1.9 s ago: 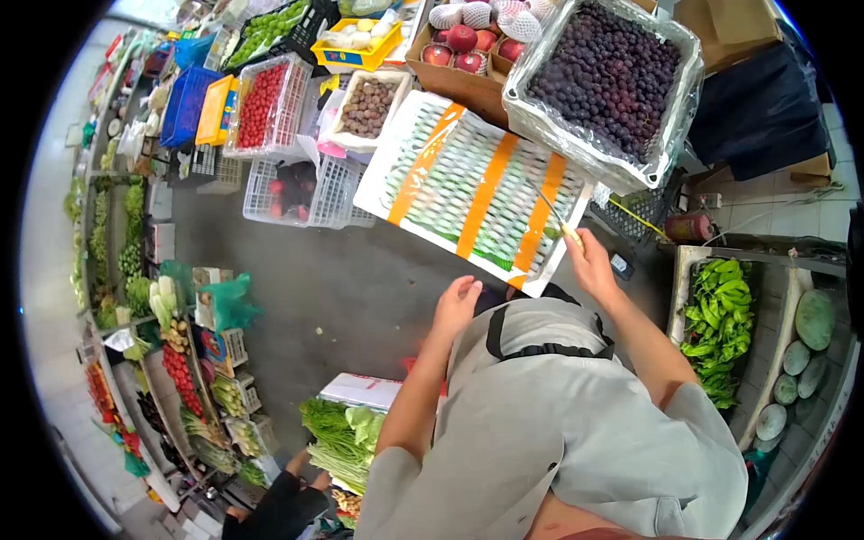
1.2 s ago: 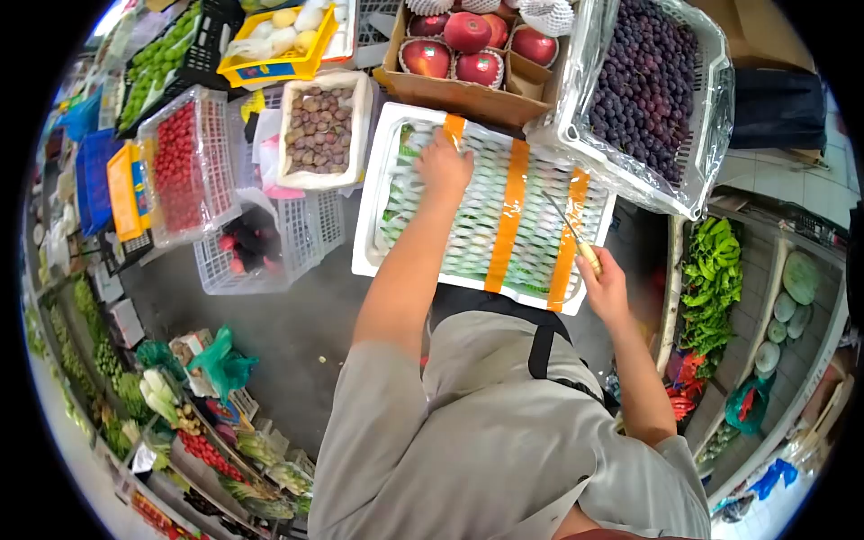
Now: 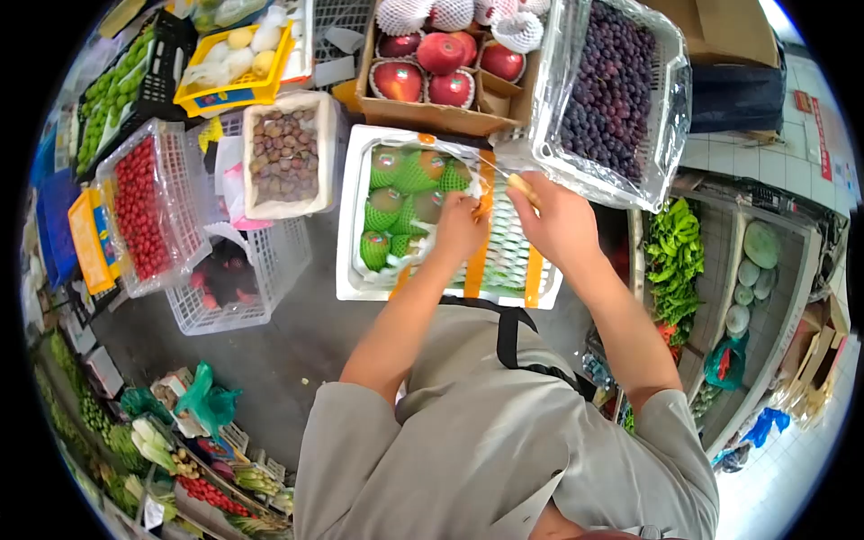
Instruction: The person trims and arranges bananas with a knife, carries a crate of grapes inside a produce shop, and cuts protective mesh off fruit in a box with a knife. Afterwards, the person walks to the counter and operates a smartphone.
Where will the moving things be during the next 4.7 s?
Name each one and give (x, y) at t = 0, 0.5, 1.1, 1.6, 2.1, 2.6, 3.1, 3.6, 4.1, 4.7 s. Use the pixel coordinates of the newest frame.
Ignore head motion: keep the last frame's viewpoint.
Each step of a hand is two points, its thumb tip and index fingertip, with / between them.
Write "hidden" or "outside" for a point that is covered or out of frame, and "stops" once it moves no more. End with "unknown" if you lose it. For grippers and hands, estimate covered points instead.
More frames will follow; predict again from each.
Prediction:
curved knife with pale handle: (508, 177) (541, 208) (522, 196) (493, 180) (545, 266) (573, 211) (566, 303) (589, 275) (564, 316) hidden
white foam mesh with orange tape: (493, 243) (503, 242) (501, 250) (495, 262) (488, 276) (512, 280) (473, 315) (432, 350) (425, 354) (382, 375)
left hand: (490, 211)/(479, 211) (501, 181)/(482, 181) (488, 190)/(486, 194) (494, 208)/(492, 205) (525, 293)/(526, 287) (533, 300)/(523, 292) (519, 317)/(517, 308) (437, 397)/(433, 391) (428, 398)/(425, 394) (381, 406)/(371, 404)
right hand: (517, 200)/(530, 192) (544, 219)/(554, 211) (531, 194)/(527, 203) (510, 183)/(497, 190) (565, 277)/(551, 272) (581, 210)/(574, 220) (585, 301)/(572, 302) (597, 289)/(587, 284) (572, 324)/(570, 313) (547, 327)/(546, 321)

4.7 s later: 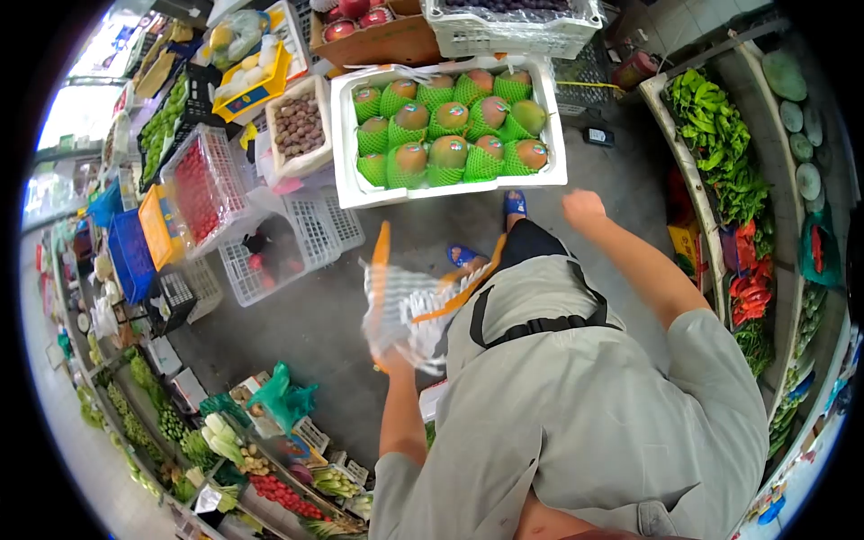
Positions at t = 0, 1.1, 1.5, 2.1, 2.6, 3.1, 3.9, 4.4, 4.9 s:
curved knife with pale handle: hidden (461, 227) (331, 305) (304, 297) (319, 334) (277, 334) (305, 286) hidden hidden
white foam mesh with orange tape: (412, 308) (351, 279) (275, 320) (268, 301) (297, 339) (287, 373) (305, 319) (324, 305) (305, 252)
left hand: (414, 345)/(405, 346) (386, 307)/(375, 298) (346, 354)/(341, 352) (336, 356)/(280, 367) (316, 370)/(305, 370) (281, 372)/(274, 365) (180, 539)/(124, 519) (177, 498)/(129, 472) (119, 443)/(94, 417)
right hand: (567, 206)/(567, 203) (471, 246)/(472, 221) (344, 329)/(343, 321) (315, 320)/(326, 314) (318, 352)/(334, 337) (287, 367)/(268, 328) (298, 310)/(310, 292) (311, 279)/(319, 267) (316, 261)/(307, 244)

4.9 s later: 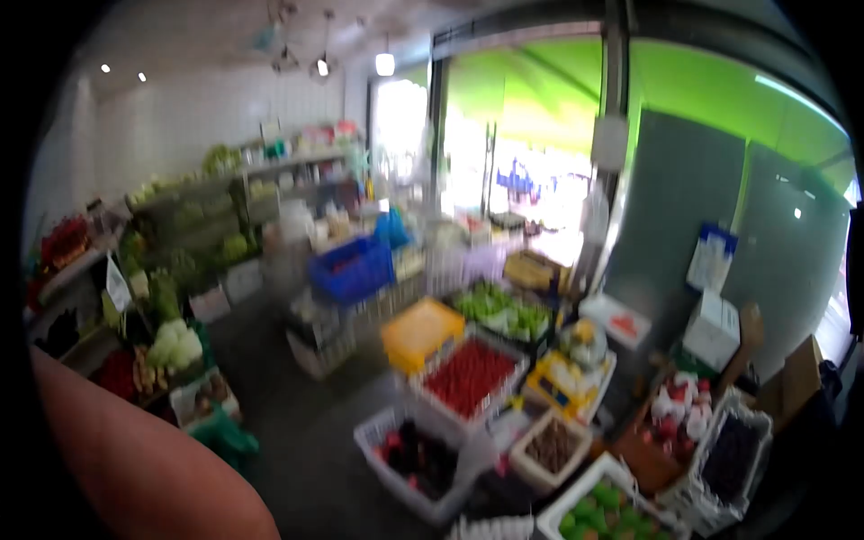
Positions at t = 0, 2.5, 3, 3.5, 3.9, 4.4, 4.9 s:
curved knife with pale handle: hidden (261, 349) (249, 301) (243, 267) (240, 247) (258, 197) (276, 198)
white foam mesh with orange tape: (497, 528) (200, 420) (187, 355) (184, 308) (184, 280) (204, 235) (228, 214)
left hand: outside/(464, 455) (208, 416)/(206, 425) unknown
right hand: outside/(504, 526) (257, 357)/(264, 358) unknown

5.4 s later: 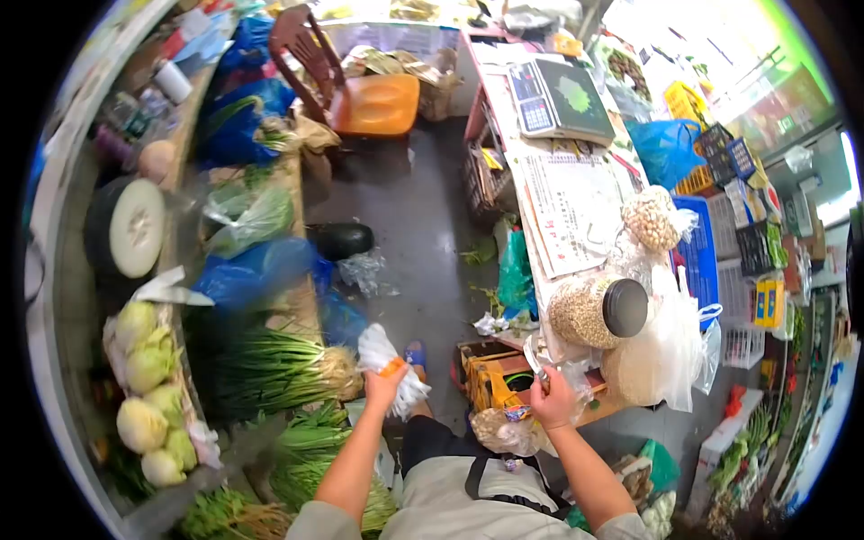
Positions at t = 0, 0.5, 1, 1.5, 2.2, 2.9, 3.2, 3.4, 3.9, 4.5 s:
curved knife with pale handle: (540, 373) (533, 374) (535, 367) (534, 365) (534, 368) (525, 245) (580, 215) (581, 199) (595, 198) (595, 198)
white foam mesh with orange tape: (391, 369) (392, 338) (525, 288) hidden hidden hidden hidden hidden hidden hidden
left hand: (404, 366)/(380, 361) (400, 329)/(376, 328) (525, 292)/(520, 283) (400, 363)/(394, 357) (376, 366)/(374, 358) (351, 292)/(348, 290) (369, 156)/(370, 159) (381, 126)/(380, 129) (476, 35)/(474, 33) (492, 37)/(484, 36)
right hand: (538, 380)/(545, 366) (539, 379)/(548, 368) (544, 375)/(555, 369) (542, 377)/(553, 369) (540, 381)/(549, 373) (524, 248)/(534, 250) (559, 205)/(580, 212) (565, 191)/(589, 195) (533, 177)/(555, 194) (477, 135)/(487, 156)

